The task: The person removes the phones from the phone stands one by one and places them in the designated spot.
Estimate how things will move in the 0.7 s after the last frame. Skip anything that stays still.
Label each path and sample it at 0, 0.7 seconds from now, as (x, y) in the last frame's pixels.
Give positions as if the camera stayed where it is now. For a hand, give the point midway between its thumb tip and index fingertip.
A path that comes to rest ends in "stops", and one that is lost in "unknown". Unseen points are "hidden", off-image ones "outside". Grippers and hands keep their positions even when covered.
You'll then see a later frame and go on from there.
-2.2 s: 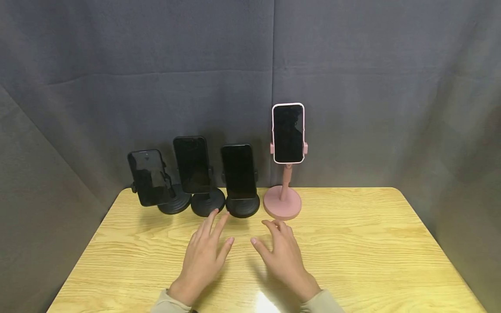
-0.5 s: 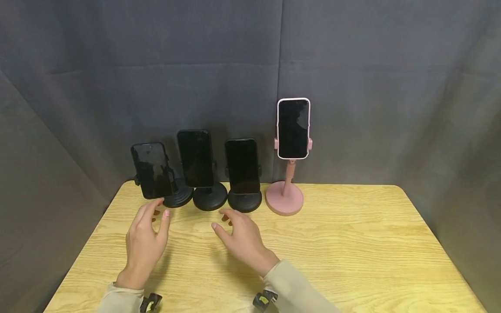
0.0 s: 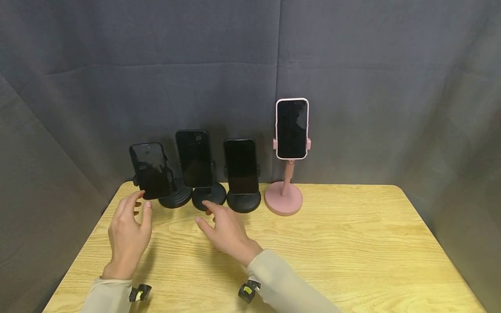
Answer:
left hand: (153, 194) (143, 184)
right hand: (203, 206) (191, 200)

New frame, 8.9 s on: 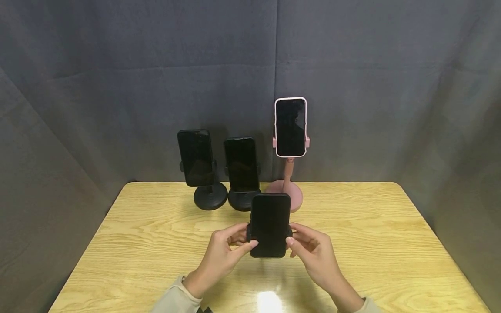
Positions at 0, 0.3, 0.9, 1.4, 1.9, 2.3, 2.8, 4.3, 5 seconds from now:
right hand: (286, 228) (286, 229) (287, 212) (279, 203) (272, 206) (271, 204) (271, 206) (270, 202) (271, 201)

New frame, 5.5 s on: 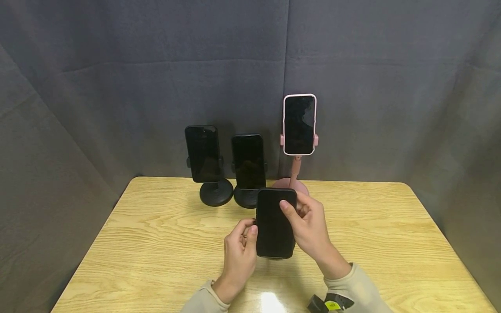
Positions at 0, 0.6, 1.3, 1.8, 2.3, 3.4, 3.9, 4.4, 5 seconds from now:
black smartphone: (276, 223) (276, 224) (281, 216) (281, 214) (281, 214) (281, 212) (303, 185) (306, 190) (314, 194)
black phone stand with round base: hidden hidden (279, 251) (279, 251) (279, 250) (278, 249) (277, 237) stops
left hand: (259, 221) (259, 222) (263, 226) (263, 226) (263, 226) (263, 225) (262, 230) (265, 229) (268, 230)
right hand: (277, 198) (277, 198) (283, 188) (284, 189) (284, 189) (283, 187) (308, 160) (312, 167) (319, 171)

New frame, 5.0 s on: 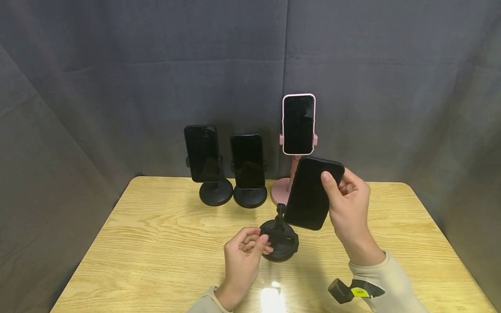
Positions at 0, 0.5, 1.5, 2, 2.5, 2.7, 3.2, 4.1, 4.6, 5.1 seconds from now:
black smartphone: (312, 193) (315, 197) (330, 206) (332, 215) (329, 222) (327, 224) (325, 229) (326, 233) (327, 237) (332, 240)
black phone stand with round base: (279, 236) (279, 236) (280, 235) (280, 235) (280, 235) (279, 235) (279, 236) (271, 236) (260, 230) (248, 226)
left hand: (266, 230) (266, 229) (269, 228) (270, 227) (271, 224) (271, 225) (273, 227) (263, 224) (251, 220) (236, 217)
right hand: (317, 171) (319, 174) (333, 184) (334, 192) (332, 198) (329, 200) (327, 204) (327, 208) (328, 210) (330, 215)

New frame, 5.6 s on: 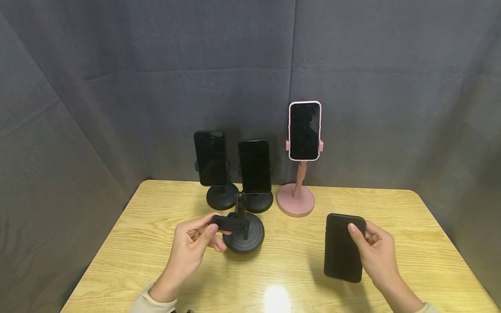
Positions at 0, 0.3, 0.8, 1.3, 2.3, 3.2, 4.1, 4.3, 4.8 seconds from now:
black smartphone: (344, 248) (351, 249) (361, 254) (368, 259) (381, 267) (390, 279) (396, 285) (398, 287) (407, 289)
black phone stand with round base: (240, 226) (230, 224) (213, 218) (200, 213) (182, 198) (182, 190) (185, 187) stops
left hand: (225, 215) (215, 214) (194, 208) (176, 201) (161, 188) (166, 176) (170, 172) stops
right hand: (342, 221) (349, 223) (358, 226) (365, 229) (376, 235) (382, 244) (387, 254) (388, 255) (397, 257)

